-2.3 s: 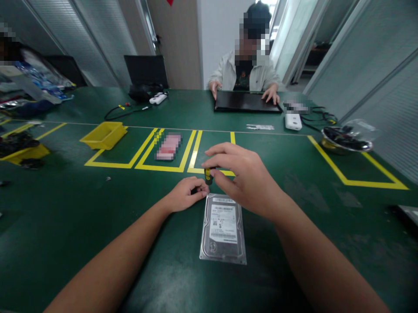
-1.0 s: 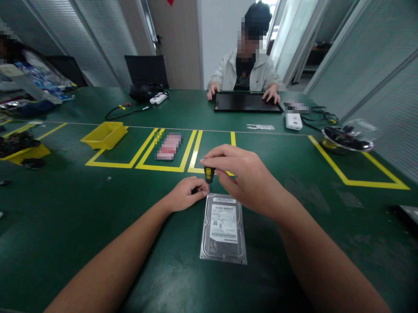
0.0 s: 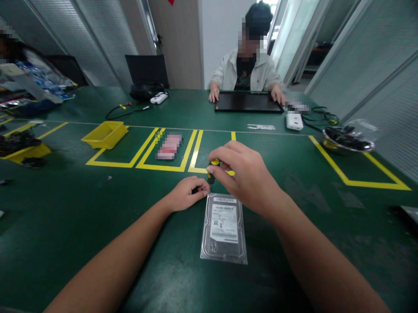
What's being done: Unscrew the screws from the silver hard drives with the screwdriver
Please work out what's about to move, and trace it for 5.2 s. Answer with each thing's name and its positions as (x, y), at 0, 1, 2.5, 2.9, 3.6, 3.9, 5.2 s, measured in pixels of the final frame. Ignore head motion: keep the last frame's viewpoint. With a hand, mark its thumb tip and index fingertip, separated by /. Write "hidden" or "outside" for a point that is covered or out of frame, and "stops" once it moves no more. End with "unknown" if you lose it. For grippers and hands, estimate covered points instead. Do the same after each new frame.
right hand: (213, 166)/(210, 163) (211, 170)/(212, 165) (215, 170)/(204, 167) (213, 172)/(209, 174) (220, 171)/(201, 168) (213, 170)/(203, 164) (212, 171)/(208, 168)

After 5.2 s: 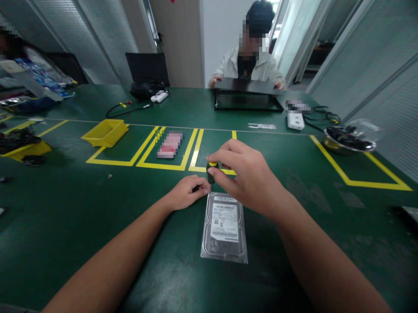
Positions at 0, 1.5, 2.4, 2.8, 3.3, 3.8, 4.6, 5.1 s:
black and yellow screwdriver: (212, 174) (211, 174) (213, 175) (212, 173) (211, 173) (211, 175) (236, 167) (284, 187)
left hand: (208, 191)/(208, 192) (208, 190)/(207, 193) (208, 191)/(207, 193) (208, 191)/(207, 193) (208, 191)/(207, 193) (208, 191)/(207, 193) (208, 191)/(208, 193) (211, 200)/(211, 192)
right hand: (214, 169)/(209, 166) (211, 170)/(205, 165) (211, 170)/(206, 165) (219, 167)/(206, 166) (220, 165)/(204, 160) (213, 170)/(203, 163) (234, 175)/(224, 150) (277, 193)/(280, 189)

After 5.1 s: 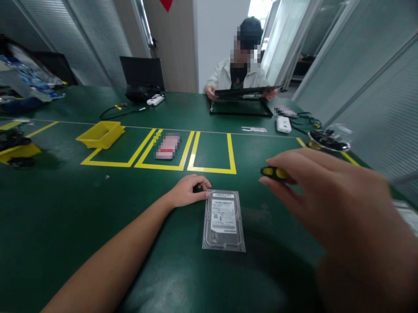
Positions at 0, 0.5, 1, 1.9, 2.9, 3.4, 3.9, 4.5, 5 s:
black and yellow screwdriver: (274, 174) (256, 188) (253, 181) (254, 184) stops
left hand: (210, 195)/(210, 189) (214, 203)/(213, 191) (215, 203)/(213, 192) (214, 203)/(211, 192) (138, 172)/(134, 171) unknown
right hand: (269, 178)/(272, 176) (261, 204)/(256, 199) (255, 196)/(252, 187) (233, 253)/(224, 222) stops

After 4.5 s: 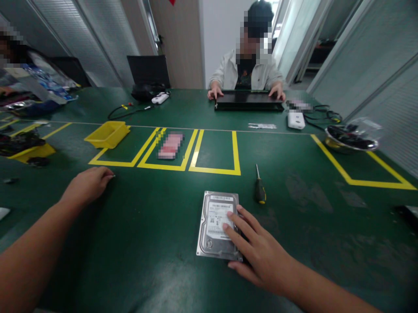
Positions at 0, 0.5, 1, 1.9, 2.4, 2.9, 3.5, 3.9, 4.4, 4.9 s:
left hand: (113, 177)/(111, 178) (109, 167)/(105, 170) (197, 189)/(195, 192) (233, 193)/(235, 196) (236, 192)/(239, 194) (237, 194)/(240, 194) (237, 196)/(239, 195) (237, 197)/(239, 195) (234, 200)/(235, 193) (234, 204)/(237, 199)
right hand: (234, 262)/(224, 228) (234, 262)/(223, 228) (234, 263)/(224, 228) (233, 265)/(225, 228) (233, 266)/(225, 229) (233, 265)/(225, 229) (233, 264)/(225, 228) (233, 265)/(225, 228) (233, 265)/(225, 228) (258, 211)/(257, 195)

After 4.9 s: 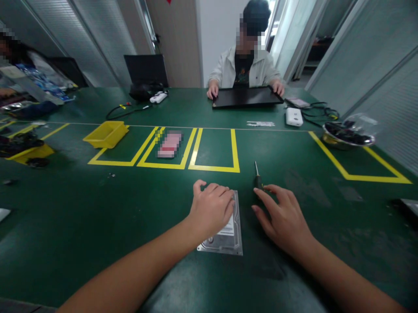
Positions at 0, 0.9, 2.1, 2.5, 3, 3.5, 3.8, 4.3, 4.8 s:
black and yellow screwdriver: (258, 181) (262, 189) (268, 167) (256, 170) (251, 173) stops
right hand: (257, 207)/(256, 191) (264, 194)/(256, 182) (275, 161)/(273, 154) (259, 165)/(258, 160) (253, 167)/(252, 162) (251, 168)/(250, 163) (251, 169)/(249, 163) (249, 165)/(247, 161) (254, 165)/(247, 160)

